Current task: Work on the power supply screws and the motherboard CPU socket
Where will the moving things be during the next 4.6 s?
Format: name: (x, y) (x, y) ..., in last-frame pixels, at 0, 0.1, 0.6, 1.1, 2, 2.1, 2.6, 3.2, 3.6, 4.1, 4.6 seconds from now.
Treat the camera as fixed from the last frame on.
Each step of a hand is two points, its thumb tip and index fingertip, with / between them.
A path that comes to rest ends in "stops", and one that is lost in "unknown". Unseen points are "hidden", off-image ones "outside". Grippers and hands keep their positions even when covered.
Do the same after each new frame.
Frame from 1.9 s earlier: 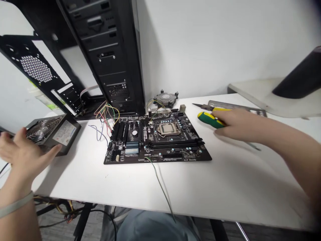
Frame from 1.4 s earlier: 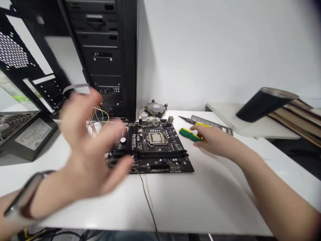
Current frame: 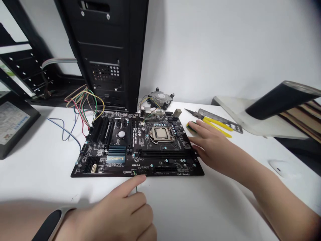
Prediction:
left hand: (147, 221)/(139, 235) (148, 218)/(141, 232) (155, 224)/(158, 220) (152, 211)/(160, 199) (156, 212)/(161, 192) (161, 217)/(161, 191) (157, 233)/(163, 193) (155, 230)/(164, 189) (154, 231)/(161, 189) (153, 232)/(162, 189) (154, 230)/(161, 191)
right hand: (195, 143)/(186, 142) (194, 143)/(186, 144) (193, 142)/(181, 140) (152, 160)/(158, 160) (150, 167)/(155, 164) (150, 167)/(155, 164) (153, 169)/(155, 163) (148, 175)/(154, 160) (149, 175)/(155, 157) (150, 179)/(159, 156) (174, 130)/(176, 127)

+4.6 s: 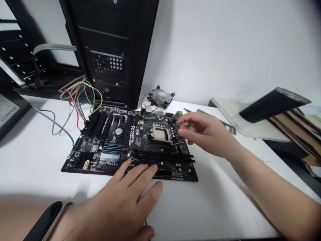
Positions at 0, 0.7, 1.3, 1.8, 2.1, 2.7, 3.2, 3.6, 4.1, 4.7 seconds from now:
metal CPU socket load plate with lever: (161, 135) (177, 133) (179, 134) (180, 134) (179, 135) (180, 134) (179, 134) (178, 135) (180, 135) (184, 136)
left hand: (153, 226)/(161, 189) (155, 225)/(162, 185) (153, 224)/(160, 185) (152, 224)/(160, 186) (153, 226)/(161, 187) (153, 227)/(160, 188) (155, 229)/(161, 188) (142, 194)/(148, 167) (108, 134)/(120, 129) (116, 140)/(118, 136)
right hand: (176, 129)/(177, 126) (183, 129)/(179, 110) (192, 132)/(186, 130) (189, 142)/(179, 130) (189, 142)/(179, 128) (188, 144)/(180, 130) (188, 144)/(180, 130) (185, 138)/(178, 125) (131, 145)/(125, 134) (124, 139)/(120, 135)

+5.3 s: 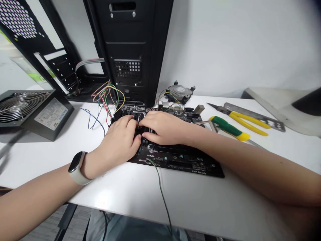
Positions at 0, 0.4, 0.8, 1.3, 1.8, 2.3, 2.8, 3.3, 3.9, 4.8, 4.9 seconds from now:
silver coin cell battery: hidden hidden hidden hidden hidden hidden (139, 126) (212, 111) (225, 139) hidden hidden
left hand: (138, 133)/(137, 128) (138, 133)/(135, 126) (137, 133)/(133, 123) (137, 134)/(133, 126) (134, 134)/(134, 127) (134, 134)/(133, 126) (134, 134)/(134, 124) (137, 135)/(139, 118) (182, 216)/(179, 212) unknown
right hand: (144, 133)/(142, 130) (143, 133)/(143, 130) (142, 132)/(139, 128) (140, 128)/(139, 127) (139, 128)/(141, 130) (138, 128)/(139, 128) (139, 128)/(140, 128) (215, 112)/(212, 115) (230, 136)/(225, 141) unknown

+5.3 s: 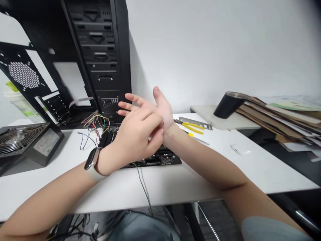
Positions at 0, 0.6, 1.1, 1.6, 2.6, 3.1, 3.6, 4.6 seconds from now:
left hand: (158, 129)/(158, 134) (151, 128)/(153, 129) (136, 156)/(134, 150) (136, 162)/(136, 150) (138, 162)/(138, 149) (136, 158)/(136, 149) (133, 158)/(135, 157) (132, 156)/(136, 150)
right hand: (153, 84)/(127, 97) (158, 86)/(138, 95) (175, 135)/(190, 143) (169, 149)/(185, 154) (168, 151)/(183, 154) (170, 151)/(185, 154) (171, 154)/(186, 159) (170, 151)/(184, 157)

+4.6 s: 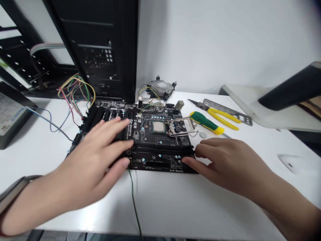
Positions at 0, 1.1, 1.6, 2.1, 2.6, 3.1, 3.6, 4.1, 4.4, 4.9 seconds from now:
left hand: (121, 157)/(131, 145) (120, 140)/(128, 124) (88, 136)/(114, 113) unknown
right hand: (186, 155)/(204, 163) (186, 156)/(205, 164) (186, 155)/(205, 163) (187, 157)/(205, 164) (186, 156)/(204, 163) (186, 156)/(205, 164) (186, 156)/(203, 163) (184, 153)/(202, 162) (185, 151)/(201, 160) (189, 148)/(200, 154)

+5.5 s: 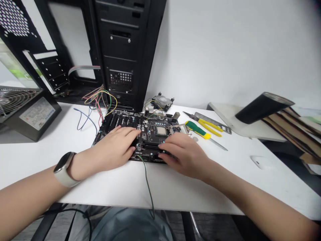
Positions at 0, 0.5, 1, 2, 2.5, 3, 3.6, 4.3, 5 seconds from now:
thin green cable with black connector: (148, 185) (154, 183) (157, 182) (217, 179) (241, 174) hidden hidden (235, 149) (235, 149)
left hand: (133, 144)/(141, 133) (131, 144)/(139, 137) (135, 148)/(139, 138) (134, 147)/(139, 135) (134, 145)/(139, 135) (134, 144)/(139, 134) (139, 126)/(143, 108) (139, 127)/(145, 111) (138, 128)/(144, 113)
right hand: (161, 152)/(160, 151) (134, 154)/(139, 160) (134, 152)/(139, 161) (166, 118)/(167, 131) (247, 90)/(245, 95) unknown

